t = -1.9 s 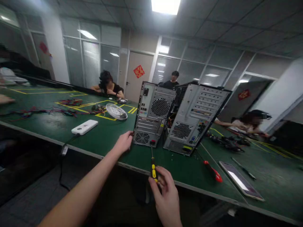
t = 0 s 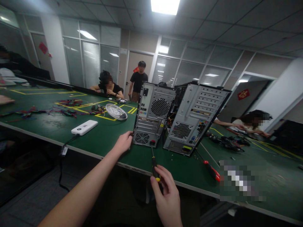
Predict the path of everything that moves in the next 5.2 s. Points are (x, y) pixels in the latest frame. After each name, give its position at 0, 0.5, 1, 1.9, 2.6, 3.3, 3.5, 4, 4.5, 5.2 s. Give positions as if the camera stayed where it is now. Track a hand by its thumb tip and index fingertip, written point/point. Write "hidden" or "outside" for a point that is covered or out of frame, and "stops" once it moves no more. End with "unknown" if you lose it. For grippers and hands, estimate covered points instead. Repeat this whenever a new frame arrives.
right hand: (154, 177)/(154, 169) (155, 177)/(156, 169) (154, 178)/(155, 170) (156, 176)/(156, 168) (157, 176)/(156, 167) (156, 177)/(156, 167) (158, 175)/(159, 166) (158, 177)/(157, 168) (158, 176)/(158, 168) (165, 174)/(164, 167)

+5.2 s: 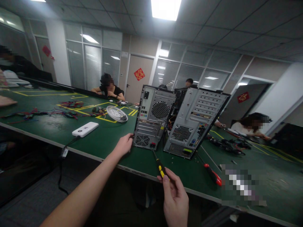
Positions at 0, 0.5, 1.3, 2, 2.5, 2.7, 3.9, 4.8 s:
right hand: (166, 177)/(165, 170) (165, 176)/(165, 170) (165, 175)/(165, 170) (161, 177)/(163, 170) (157, 179)/(159, 171) stops

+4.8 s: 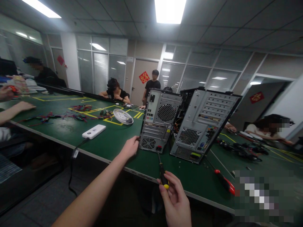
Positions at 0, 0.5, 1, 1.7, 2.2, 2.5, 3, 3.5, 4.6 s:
yellow and black screwdriver: (162, 171) (164, 171) (163, 171) (163, 171) (171, 172) (185, 172) (195, 173) (198, 174) (146, 170)
left hand: (137, 140)/(141, 138) (137, 140)/(141, 138) (137, 140)/(141, 138) (137, 140)/(141, 138) (137, 140)/(141, 138) (136, 139)/(137, 137) (175, 169)/(177, 164) unknown
right hand: (163, 185)/(163, 177) (166, 183)/(167, 177) (164, 184)/(164, 176) (165, 185)/(165, 176) (172, 183)/(175, 175) (189, 179)/(191, 174) (203, 177)/(204, 173) (206, 178)/(207, 174) (149, 190)/(145, 178)

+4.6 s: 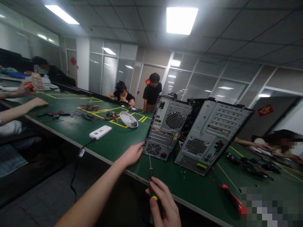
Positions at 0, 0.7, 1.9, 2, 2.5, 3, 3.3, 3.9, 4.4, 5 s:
yellow and black screwdriver: (151, 177) (142, 170) stops
left hand: (143, 149)/(146, 143) (142, 148)/(145, 144) (143, 155)/(146, 156) (143, 155)/(146, 156) (142, 155)/(145, 157) (142, 155)/(145, 157) (143, 155)/(144, 156) (146, 155)/(142, 158) (143, 162)/(138, 167) (148, 168)/(142, 177)
right hand: (153, 199)/(150, 185) (140, 191)/(136, 179) (141, 190)/(139, 178) (141, 190)/(139, 179) (141, 191)/(138, 179) (140, 190)/(138, 178) (141, 189)/(138, 178) (139, 192)/(134, 178) (140, 191)/(137, 177) (139, 192)/(142, 182)

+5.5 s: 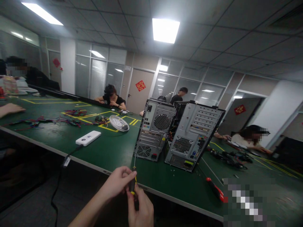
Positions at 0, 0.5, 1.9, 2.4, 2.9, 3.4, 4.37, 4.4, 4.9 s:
right hand: (131, 194)/(131, 186) (132, 194)/(130, 183) (129, 194)/(128, 182) (129, 194)/(132, 180) (128, 195)/(126, 183) (127, 195)/(127, 181) (126, 195)/(128, 182) (126, 195)/(128, 182) (128, 194)/(126, 181)

